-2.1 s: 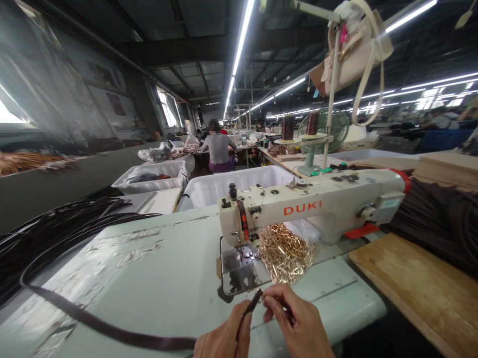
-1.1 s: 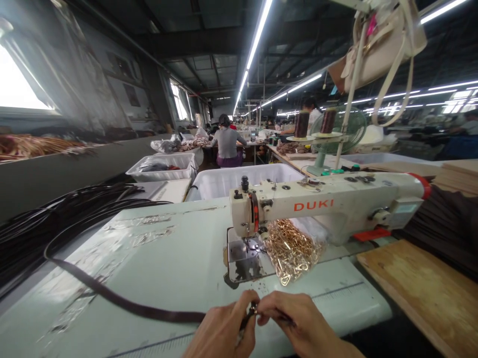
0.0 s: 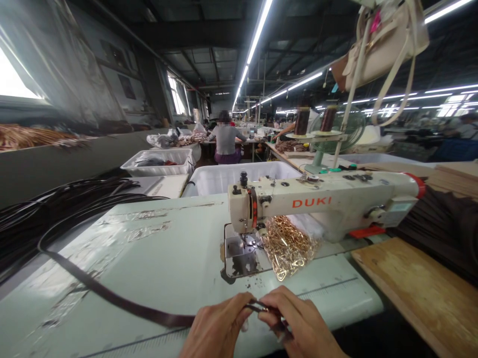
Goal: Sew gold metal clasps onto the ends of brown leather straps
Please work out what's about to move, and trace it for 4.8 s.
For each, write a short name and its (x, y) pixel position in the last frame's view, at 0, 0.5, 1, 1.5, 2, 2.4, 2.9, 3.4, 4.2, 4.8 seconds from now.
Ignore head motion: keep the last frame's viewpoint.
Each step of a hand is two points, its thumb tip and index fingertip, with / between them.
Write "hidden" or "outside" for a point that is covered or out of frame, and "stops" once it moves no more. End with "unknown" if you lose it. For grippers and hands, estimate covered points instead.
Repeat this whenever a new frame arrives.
brown leather strap: (112, 296) (114, 292) (107, 296) (132, 253) (132, 250) (152, 237) (167, 219) (169, 219) stops
gold metal clasp: (259, 307) (264, 319) (253, 317) (245, 254) (245, 254) (245, 254) (245, 254) (244, 253) (244, 257) (245, 258)
right hand: (270, 316)/(259, 308) (267, 324)/(261, 323) (256, 315)/(260, 328) (245, 261)/(249, 264) (249, 259)/(247, 263) (248, 261)/(250, 265) (254, 255)/(250, 254) (256, 257)/(251, 255) (253, 253)/(250, 252) (257, 253)/(253, 254)

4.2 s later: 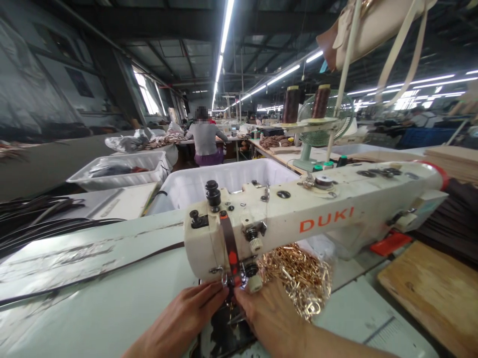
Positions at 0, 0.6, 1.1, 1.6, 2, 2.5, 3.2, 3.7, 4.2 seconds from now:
brown leather strap: (97, 274) (96, 276) (101, 271) (95, 277) (75, 284) (43, 280) outside (76, 353) (225, 294)
gold metal clasp: (231, 312) (232, 314) (230, 304) (231, 301) (227, 304) hidden hidden hidden hidden
left hand: (216, 304)/(233, 289) (222, 303)/(233, 296) (222, 301)/(240, 288) (218, 282)/(224, 282) (222, 282)/(229, 287) (217, 287)/(225, 287) (218, 290)/(223, 287) (220, 286)/(225, 280) (219, 312)/(228, 292)
right hand: (244, 299)/(239, 298) (250, 299)/(245, 302) (249, 290)/(250, 296) (245, 291)/(243, 290) (248, 296)/(242, 299) (253, 308)/(237, 302) (254, 278)/(239, 280) (257, 280)/(245, 288) (246, 285)/(246, 275)

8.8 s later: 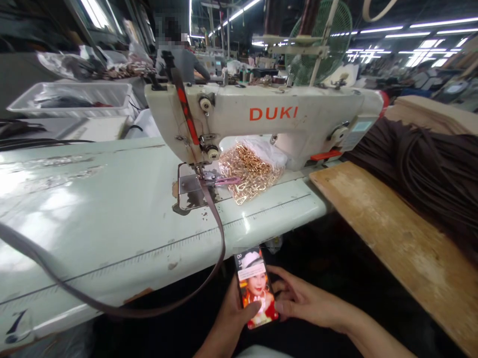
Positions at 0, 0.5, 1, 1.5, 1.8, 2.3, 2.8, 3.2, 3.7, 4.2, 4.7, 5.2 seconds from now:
left hand: (264, 300)/(254, 267) (265, 299)/(254, 267) (247, 285)/(254, 266) (246, 283)/(254, 264) (246, 284)/(254, 265) (246, 284)/(254, 265) (247, 283)/(254, 265) (248, 285)/(256, 266) stops
right hand: (278, 310)/(263, 269) (281, 302)/(263, 270) (273, 285)/(265, 271) (276, 282)/(265, 272) (276, 281)/(265, 274) (277, 280)/(268, 275) (277, 281)/(268, 276) (275, 283)/(267, 278) (275, 283)/(265, 277) (274, 289)/(268, 285) (273, 296)/(267, 294) (282, 291)/(271, 285)

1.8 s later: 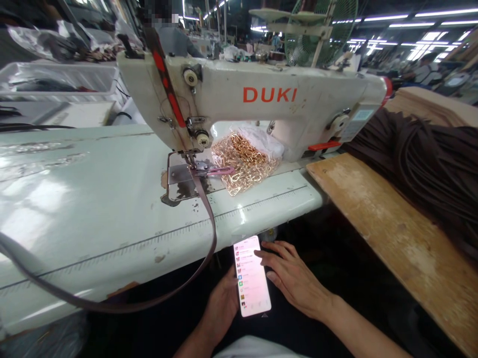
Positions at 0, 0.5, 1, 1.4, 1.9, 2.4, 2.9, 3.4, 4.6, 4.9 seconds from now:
right hand: (269, 272)/(258, 266) (270, 271)/(261, 267) (270, 272)/(261, 268) (268, 275)/(260, 270) (268, 275)/(258, 269) (267, 280)/(260, 277) (266, 288)/(260, 285) (274, 283)/(264, 277) (281, 302)/(272, 297) (271, 323)/(267, 317)

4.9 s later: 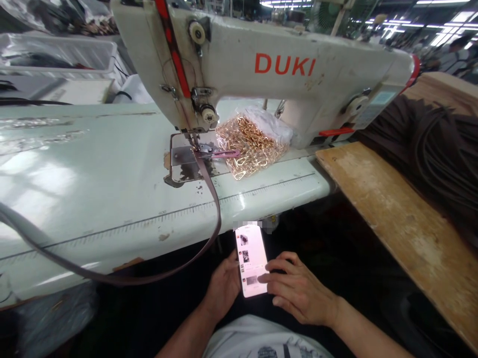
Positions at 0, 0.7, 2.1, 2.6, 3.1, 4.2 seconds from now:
black smartphone: (252, 261) (255, 262) (282, 288) stops
left hand: (240, 262)/(250, 245) (241, 263)/(252, 248) (253, 296)/(275, 262) stops
right hand: (273, 302)/(269, 296) (285, 277)/(278, 276) (326, 319)/(303, 285) (319, 313)/(299, 279) (318, 307)/(300, 276) (299, 331)/(285, 298)

